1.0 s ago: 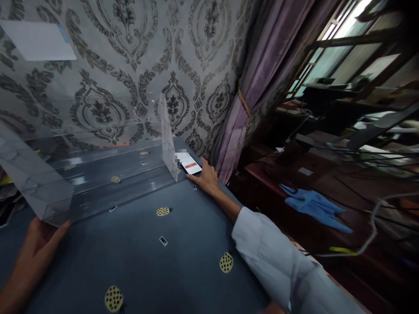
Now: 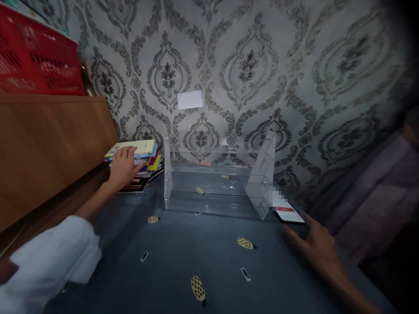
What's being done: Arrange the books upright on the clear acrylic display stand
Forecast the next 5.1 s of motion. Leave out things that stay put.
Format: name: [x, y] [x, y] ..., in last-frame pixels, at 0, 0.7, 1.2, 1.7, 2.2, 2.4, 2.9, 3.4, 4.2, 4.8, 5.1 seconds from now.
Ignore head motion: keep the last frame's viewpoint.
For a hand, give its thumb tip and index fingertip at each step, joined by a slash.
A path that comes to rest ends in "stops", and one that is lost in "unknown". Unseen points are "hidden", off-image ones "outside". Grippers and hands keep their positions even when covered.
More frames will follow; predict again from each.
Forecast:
cream and green paperback book: [133, 148] [129, 153] [125, 154] [139, 250] [137, 266] [156, 291] [190, 293] [191, 293] [196, 292] [196, 293] [194, 297]
left hand: [144, 161]/[137, 149] [137, 162]/[135, 155] [129, 162]/[131, 162] [102, 268]/[117, 248] [122, 286]/[128, 255] outside/[142, 270] [165, 278]/[172, 254] [171, 265]/[176, 246] [210, 271]/[216, 241] [209, 266]/[216, 242] outside/[230, 281]
right hand: [287, 223]/[296, 214] [285, 234]/[289, 227] [286, 235]/[290, 229] [267, 243]/[264, 232] [162, 301]/[158, 273] outside/[180, 297] [169, 263]/[161, 247] [215, 247]/[206, 232] [214, 251]/[206, 235] [220, 249]/[211, 237] [223, 248]/[211, 237]

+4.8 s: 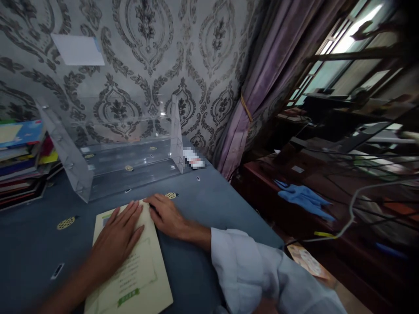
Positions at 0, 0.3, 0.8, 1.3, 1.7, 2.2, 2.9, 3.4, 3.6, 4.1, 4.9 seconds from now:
cream and green paperback book: [128, 257] [128, 261] [124, 259] [123, 241] [119, 246] [117, 252] [117, 250] [123, 242] [127, 238] [126, 237] [120, 244]
left hand: [141, 229]/[146, 206] [151, 257]/[159, 228] outside/[169, 272] [156, 285]/[161, 250] [153, 287]/[153, 255] [151, 286]/[149, 257] [151, 285]/[150, 259] [88, 223]/[97, 203] [85, 224]/[91, 199] [93, 223]/[99, 203] [92, 221]/[98, 203]
right hand: [149, 209]/[141, 205] [152, 207]/[141, 204] [150, 211]/[139, 206] [149, 214]/[137, 210] [155, 240]/[141, 240] [162, 267]/[148, 270] [160, 267]/[148, 269] [111, 243]/[98, 241] [96, 234]/[86, 229] [138, 209]/[130, 202] [133, 297]/[108, 288]

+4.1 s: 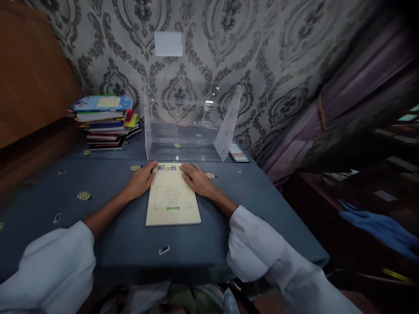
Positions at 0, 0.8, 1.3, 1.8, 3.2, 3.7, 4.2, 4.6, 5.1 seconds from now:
cream and green paperback book: [172, 192] [171, 192] [172, 190] [172, 193] [189, 260] [197, 193] [181, 185] [176, 195] [176, 197]
left hand: [154, 173]/[158, 162] [152, 172]/[156, 162] [153, 171]/[157, 163] [154, 172]/[157, 162] [167, 236]/[171, 209] unknown
right hand: [184, 175]/[178, 169] [180, 223]/[165, 210] [185, 204]/[175, 191] [184, 171]/[177, 163] [218, 287]/[211, 277] [214, 198]/[210, 195] [192, 166]/[191, 170] [190, 177]/[192, 170] [163, 184]/[158, 178]

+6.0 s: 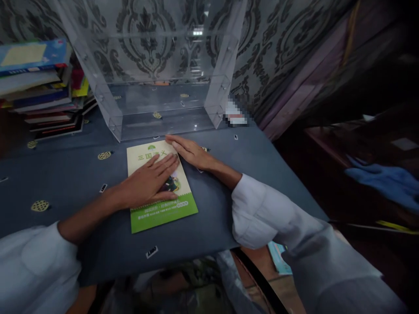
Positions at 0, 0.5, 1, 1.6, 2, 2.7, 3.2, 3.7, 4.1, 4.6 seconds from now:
cream and green paperback book: [159, 183] [158, 182] [154, 188] [155, 186] [150, 184] [150, 183] [164, 182] stops
left hand: [176, 197]/[181, 163] [173, 204]/[187, 191] [154, 186]/[170, 176] [162, 184]/[171, 184] [158, 173]/[163, 169] [154, 158]/[156, 144] [155, 161]/[154, 147] [151, 164]/[152, 148] [154, 162]/[152, 148] [158, 159]/[155, 144]
right hand: [171, 143]/[163, 136] [176, 166]/[164, 157] [151, 266]/[134, 239] [195, 240]/[180, 211] [168, 275]/[157, 235] [166, 182]/[164, 164] [174, 152]/[174, 139] [154, 169]/[154, 153] [163, 181]/[167, 160] [170, 153]/[173, 139]

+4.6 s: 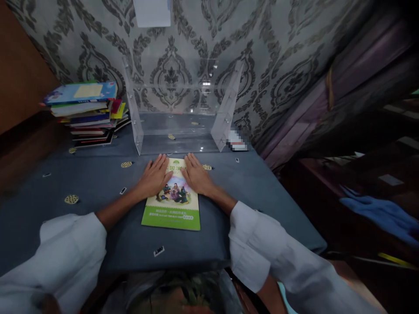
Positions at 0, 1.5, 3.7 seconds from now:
cream and green paperback book: [174, 192] [173, 192] [181, 155]
right hand: [180, 168]/[184, 157] [177, 173]/[180, 160] [192, 163]/[200, 139]

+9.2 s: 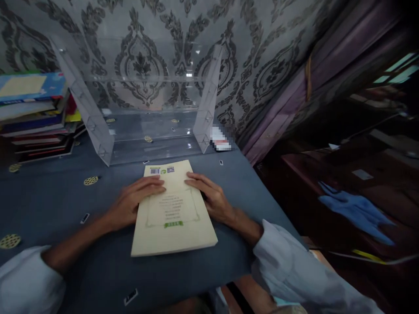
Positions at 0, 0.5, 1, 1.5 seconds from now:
left hand: [156, 204]/[164, 190] [156, 209]/[170, 196] stops
right hand: [190, 194]/[183, 181] [166, 189]/[150, 182] [176, 177]/[168, 164] [196, 220]/[180, 202]

